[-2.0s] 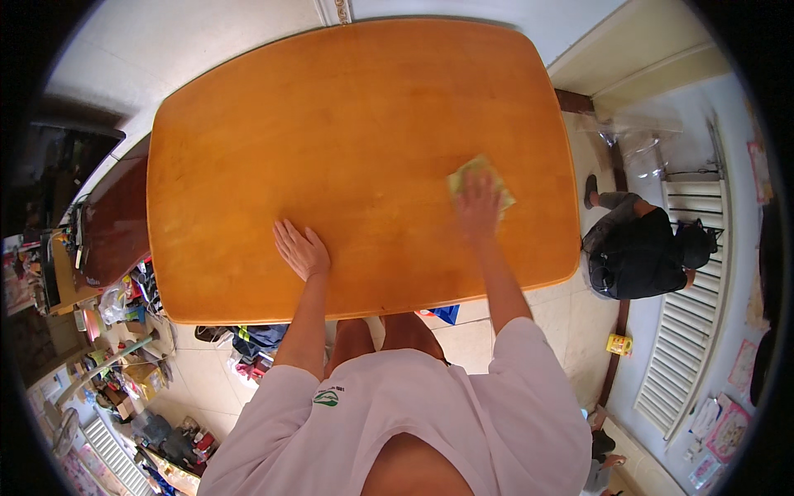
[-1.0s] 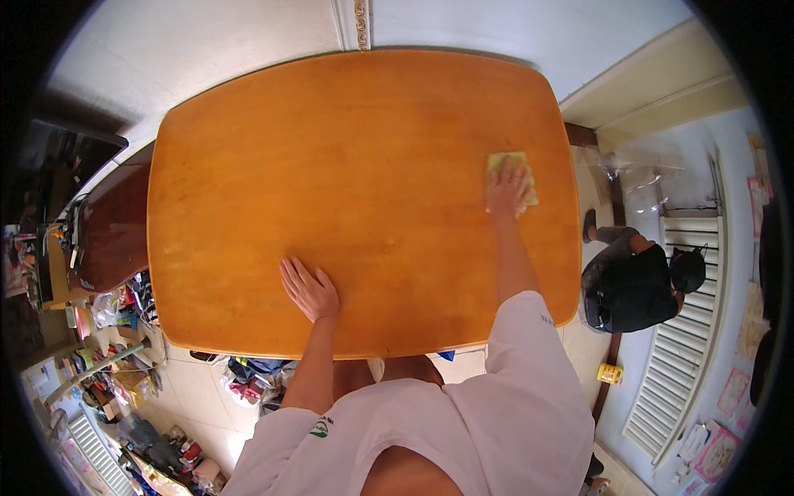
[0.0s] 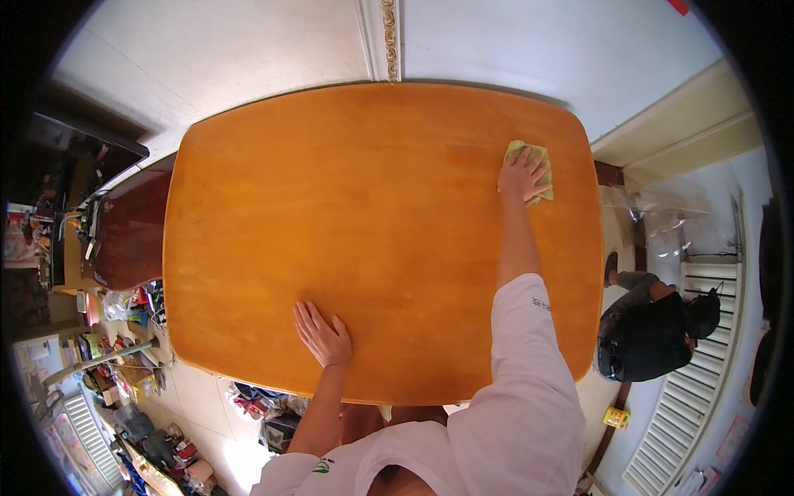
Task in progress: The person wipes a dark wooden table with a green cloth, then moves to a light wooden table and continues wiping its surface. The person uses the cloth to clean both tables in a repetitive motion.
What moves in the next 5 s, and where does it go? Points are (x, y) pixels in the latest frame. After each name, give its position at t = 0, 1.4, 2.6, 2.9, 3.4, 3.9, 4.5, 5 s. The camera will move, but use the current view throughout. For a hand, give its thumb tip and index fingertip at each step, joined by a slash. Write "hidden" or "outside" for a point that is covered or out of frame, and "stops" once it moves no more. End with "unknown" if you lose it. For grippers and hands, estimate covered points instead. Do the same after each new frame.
yellow-green cloth: (527, 172) (430, 107) (426, 277) (524, 279) (425, 319) (524, 348) (533, 343) (452, 366)
right hand: (510, 152)/(527, 144) (409, 105)/(418, 89) (408, 294)/(409, 265) (505, 277)/(520, 256) (398, 329)/(413, 304) (506, 340)/(529, 325) (518, 332)/(541, 318) (430, 379)/(438, 356)

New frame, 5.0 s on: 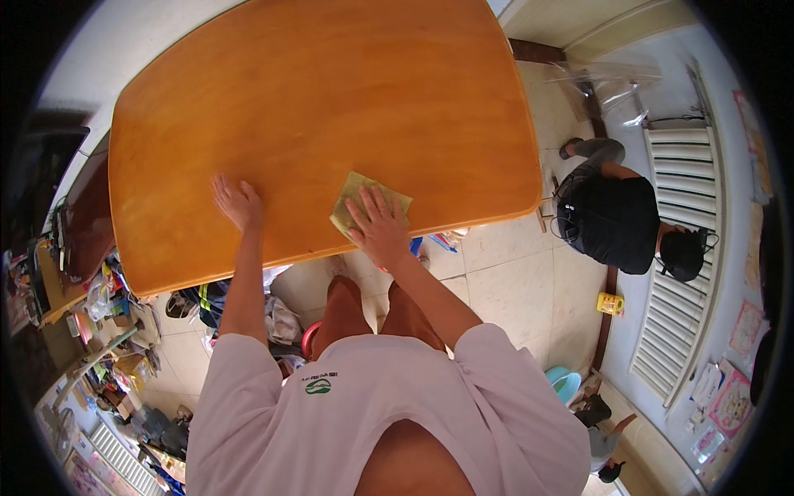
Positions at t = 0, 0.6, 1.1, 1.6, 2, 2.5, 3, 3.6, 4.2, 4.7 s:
yellow-green cloth: (370, 210) (517, 177) (405, 204) (522, 182) (509, 141) (491, 151) (497, 142) (485, 87) (452, 52) (467, 154)
left hand: (242, 181)/(221, 172) (315, 189)/(288, 183) unknown
right hand: (351, 231)/(350, 200) (498, 171)/(516, 152) (387, 227)/(385, 196) (507, 175)/(527, 160) (491, 142)/(504, 120) (475, 168)/(475, 139) (482, 154)/(480, 127) (467, 92)/(470, 69) (434, 62)/(430, 41) (470, 180)/(451, 159)

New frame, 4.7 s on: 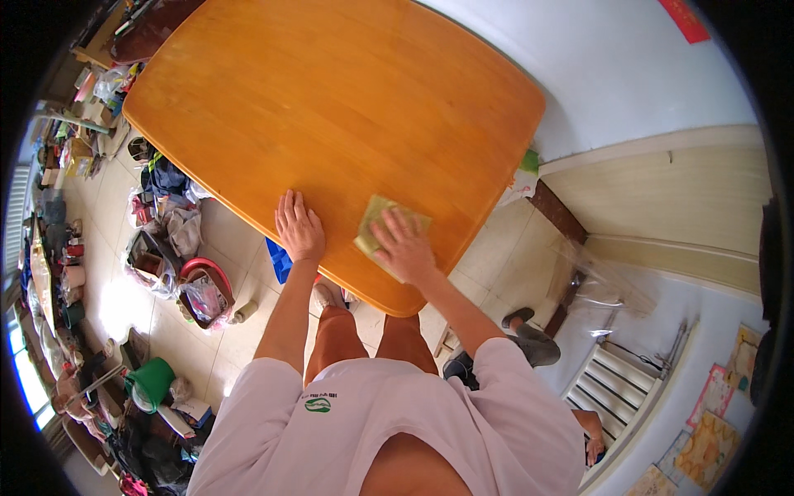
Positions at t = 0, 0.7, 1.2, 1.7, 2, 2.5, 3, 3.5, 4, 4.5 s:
yellow-green cloth: (392, 231) (353, 190) (453, 220) (515, 136) (507, 140) (437, 220) (431, 212) (443, 132) (418, 138) (467, 78)
right hand: (376, 252)/(375, 223) (334, 212)/(335, 182) (435, 229)/(450, 204) (501, 126)/(516, 117) (491, 132)/(507, 119) (413, 229)/(428, 203) (407, 225)/(415, 196) (424, 140)/(426, 117) (394, 148)/(401, 122) (450, 76)/(458, 61)

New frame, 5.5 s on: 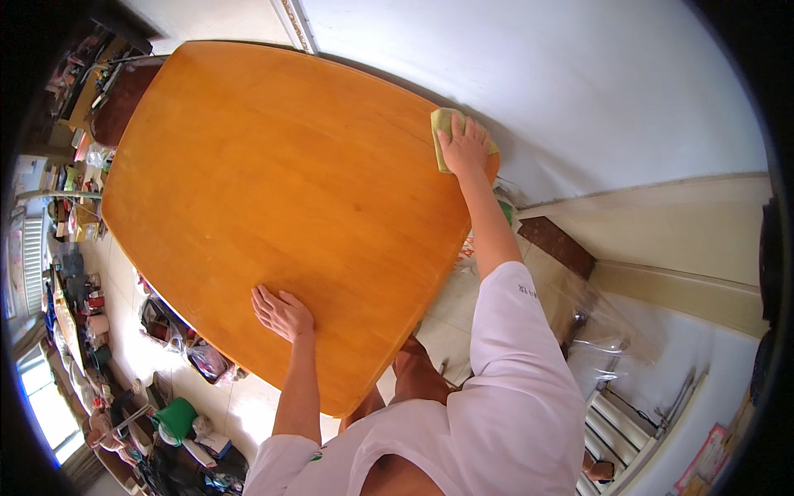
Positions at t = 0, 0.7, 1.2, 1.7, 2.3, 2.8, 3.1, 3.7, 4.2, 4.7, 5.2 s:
yellow-green cloth: (462, 139) (434, 217) (478, 168) (423, 281) (470, 193) (393, 175) (356, 257) (355, 151) (373, 219) (375, 182) (365, 318)
right hand: (440, 131)/(455, 114) (413, 220)/(433, 194) (461, 159)/(487, 145) (401, 287)/(429, 265) (454, 186)/(481, 169) (367, 182)/(381, 152) (346, 273)/(338, 241) (330, 159)/(339, 131) (364, 234)/(357, 204) (352, 192)/(360, 161) (355, 339)/(346, 310)

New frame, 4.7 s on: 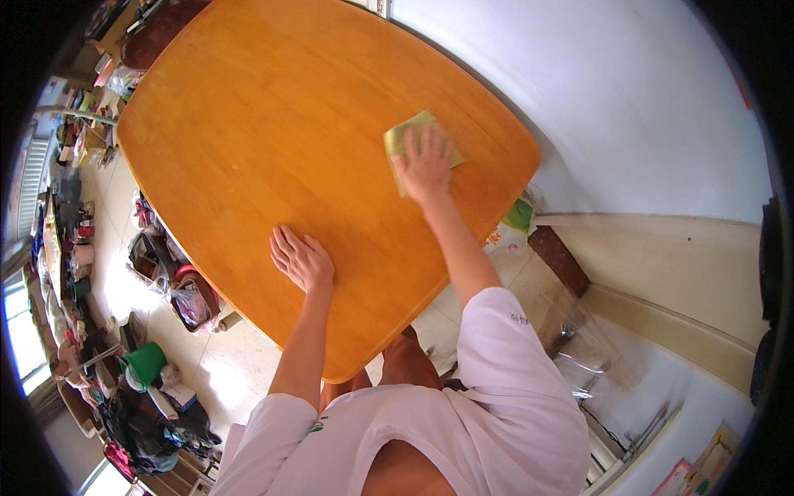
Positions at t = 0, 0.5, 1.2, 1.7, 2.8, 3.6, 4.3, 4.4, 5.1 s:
yellow-green cloth: (422, 151) (384, 282) (334, 297) (422, 263) (463, 234) (335, 336) (326, 324) (325, 332) (329, 287)
left hand: (305, 236)/(282, 226) (307, 231)/(283, 222) (258, 265)/(260, 249) (281, 302)/(266, 279) (290, 322)/(263, 277) (294, 315)/(269, 271) (291, 314)/(274, 271) (290, 314)/(273, 271) (283, 315)/(269, 271)
right hand: (397, 155)/(412, 128) (369, 302)/(367, 269) (314, 318)/(314, 288) (404, 267)/(421, 241) (444, 233)/(465, 211) (318, 351)/(317, 327) (315, 330)/(322, 306) (309, 341)/(313, 318) (307, 295)/(315, 269)

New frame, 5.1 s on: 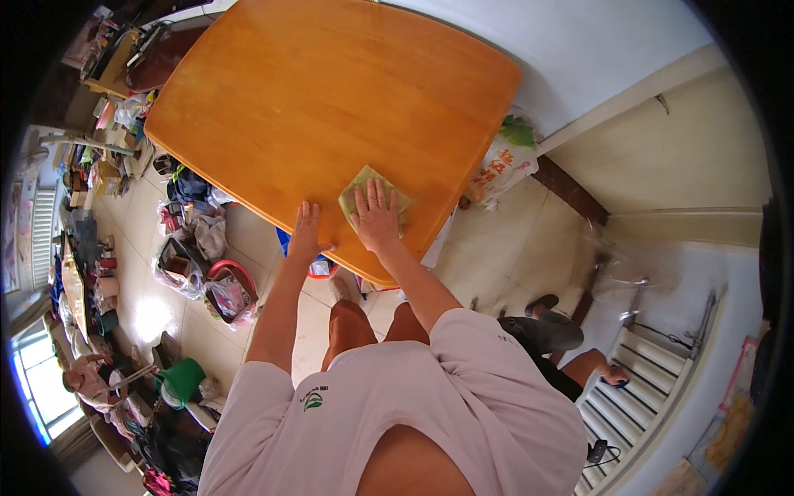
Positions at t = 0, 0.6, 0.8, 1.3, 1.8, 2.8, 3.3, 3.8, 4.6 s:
yellow-green cloth: (375, 202) (381, 208) (371, 204) (288, 164) (353, 228) (341, 224) (233, 158) (325, 226) (307, 189)
left hand: (332, 249)/(315, 204) (392, 223)/(401, 200) (382, 214)/(388, 189) (311, 168)/(299, 145) (363, 234)/(362, 208) (347, 238)/(355, 214) (250, 155)/(243, 138) (334, 243)/(343, 218) (322, 192)/(320, 167)
right hand: (355, 214)/(360, 187) (433, 233)/(456, 232) (435, 235)/(459, 235) (432, 234)/(455, 233) (433, 232)/(457, 232) (441, 236)/(463, 236) (444, 238)/(467, 238) (441, 237)/(464, 237) (436, 233)/(459, 234)

